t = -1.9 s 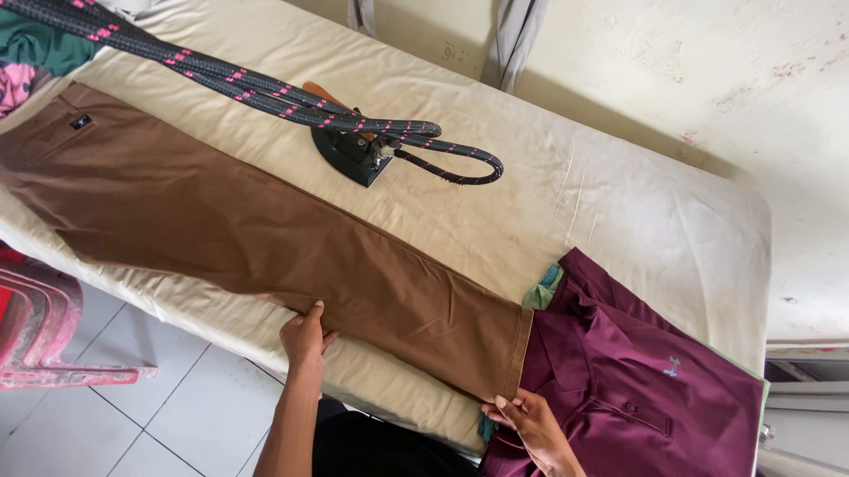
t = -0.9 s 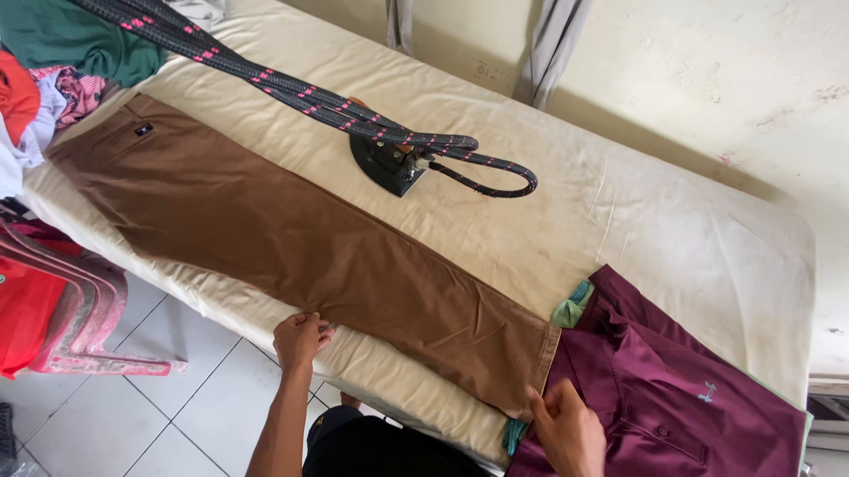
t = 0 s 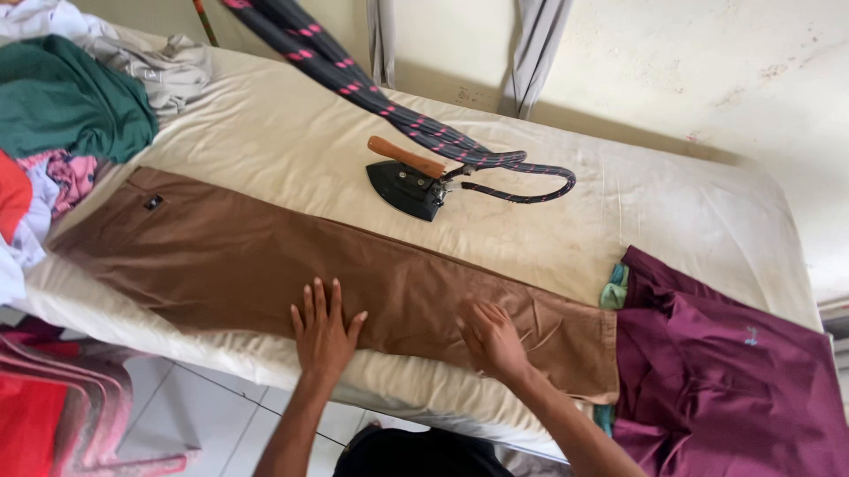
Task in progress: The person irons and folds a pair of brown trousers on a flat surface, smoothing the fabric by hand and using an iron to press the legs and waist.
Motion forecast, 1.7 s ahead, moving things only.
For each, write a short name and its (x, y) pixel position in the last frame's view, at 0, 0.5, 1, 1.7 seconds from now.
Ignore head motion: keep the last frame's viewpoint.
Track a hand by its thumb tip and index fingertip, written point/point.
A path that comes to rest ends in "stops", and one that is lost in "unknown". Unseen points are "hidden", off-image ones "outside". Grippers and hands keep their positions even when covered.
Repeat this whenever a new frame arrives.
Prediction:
left hand: (364, 314)/(336, 283) (334, 335)/(305, 300) (296, 354)/(269, 317) (204, 325)/(209, 313)
right hand: (460, 330)/(452, 316) (481, 331)/(506, 303) (516, 316)/(536, 293) (386, 166)/(411, 163)

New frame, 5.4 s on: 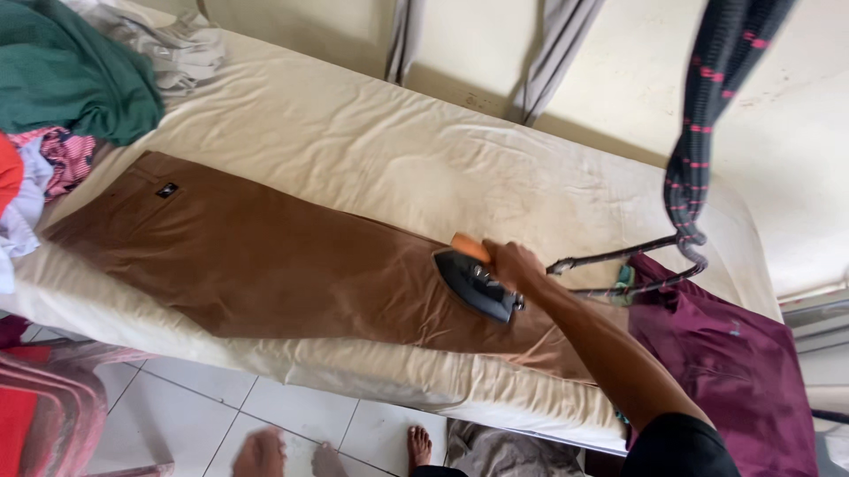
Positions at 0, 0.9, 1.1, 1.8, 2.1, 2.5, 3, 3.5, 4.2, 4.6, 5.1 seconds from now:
brown trousers: (318, 276) (326, 266) (328, 276) (325, 268) (337, 272) (325, 267) (325, 270) (326, 265) (337, 266) (333, 266) (327, 264)
black steam iron with wooden handle: (476, 281) (554, 335) (564, 331) (550, 341) (473, 325) (449, 300) (482, 294) (395, 290) (557, 334) (501, 331) (387, 315)
left hand: (267, 434)/(283, 434) (253, 316)/(252, 331) (252, 322)/(253, 336) (251, 322)/(251, 337) (250, 330)/(253, 335) (259, 329)/(256, 334) (255, 332)/(258, 337) (249, 328)/(253, 331) (247, 329)/(248, 332) (247, 330)/(248, 333) (212, 384)/(212, 375)
right hand: (489, 263)/(487, 261) (571, 322)/(557, 292) (579, 312)/(579, 315) (557, 328)/(546, 311) (490, 311)/(486, 305) (459, 278)/(456, 275) (495, 279)/(490, 267) (413, 269)/(409, 267) (574, 324)/(562, 300) (513, 320)/(507, 299) (400, 295)/(392, 287)

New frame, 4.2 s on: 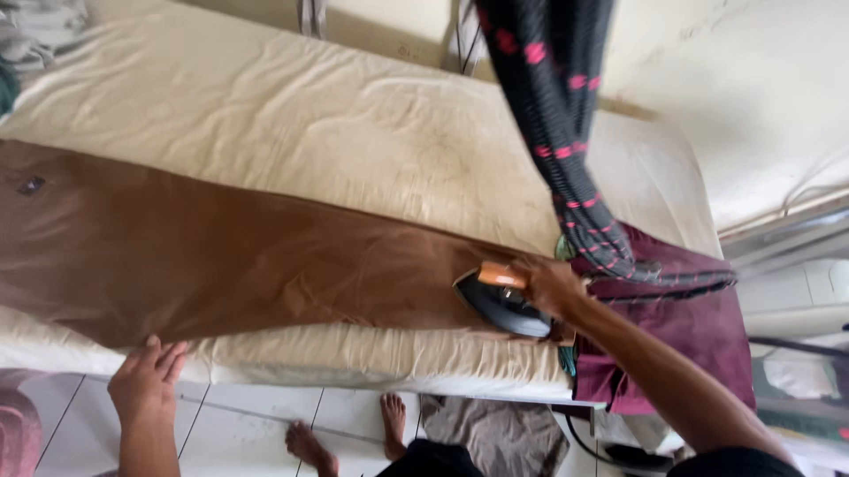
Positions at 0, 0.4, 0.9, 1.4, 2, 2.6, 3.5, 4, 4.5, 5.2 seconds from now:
brown trousers: (245, 258) (235, 260) (222, 261) (222, 261) (222, 261) (222, 261) (222, 261) (218, 248) (198, 263) (197, 231)
black steam iron with wooden handle: (503, 301) (441, 306) (311, 305) (344, 239) (247, 308) (407, 298) (209, 320) (217, 328) (304, 286) (189, 276)
left hand: (156, 338)/(161, 340) (154, 340)/(161, 341) (112, 407)/(115, 396) (156, 377)/(158, 340) (135, 434)/(113, 410) (144, 395)/(136, 356) outside/(106, 456) (65, 329)/(65, 349) (43, 307)/(35, 328) (37, 311)/(49, 320)
right hand: (519, 288)/(506, 265) (452, 293)/(445, 272) (323, 282)/(314, 275) (359, 214)/(357, 213) (254, 281)/(253, 277) (418, 284)/(414, 272) (216, 304)/(212, 288) (210, 299)/(218, 293) (310, 269)/(319, 273) (193, 248)/(200, 244)

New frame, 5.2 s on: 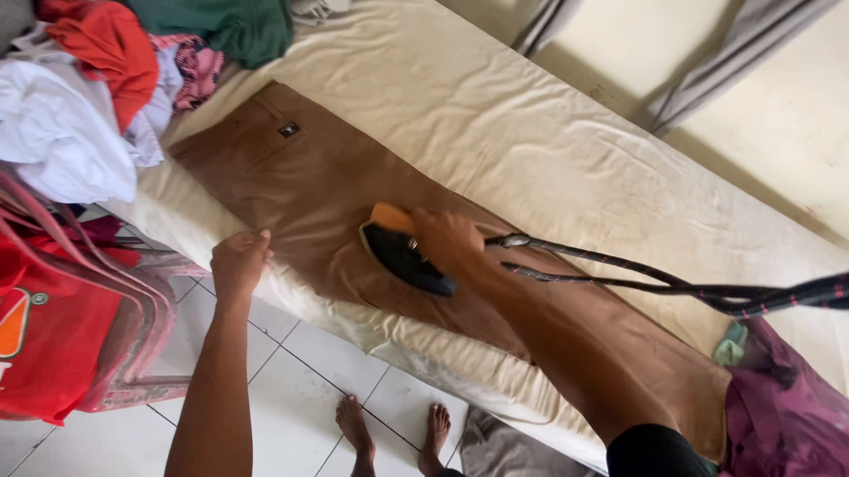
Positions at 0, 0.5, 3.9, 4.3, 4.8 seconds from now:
brown trousers: (411, 212) (403, 230) (525, 287) (576, 312) (573, 300)
black steam iron with wooden handle: (405, 253) (384, 287) (509, 151) stops
left hand: (269, 234)/(269, 244) (263, 231)/(263, 237) (478, 251)/(482, 232) (688, 359)/(701, 343) (723, 356)/(722, 356)
right hand: (422, 231)/(426, 228) (389, 261)/(398, 263) (671, 461)/(688, 467) (698, 445)/(708, 456) (727, 434)/(732, 443)

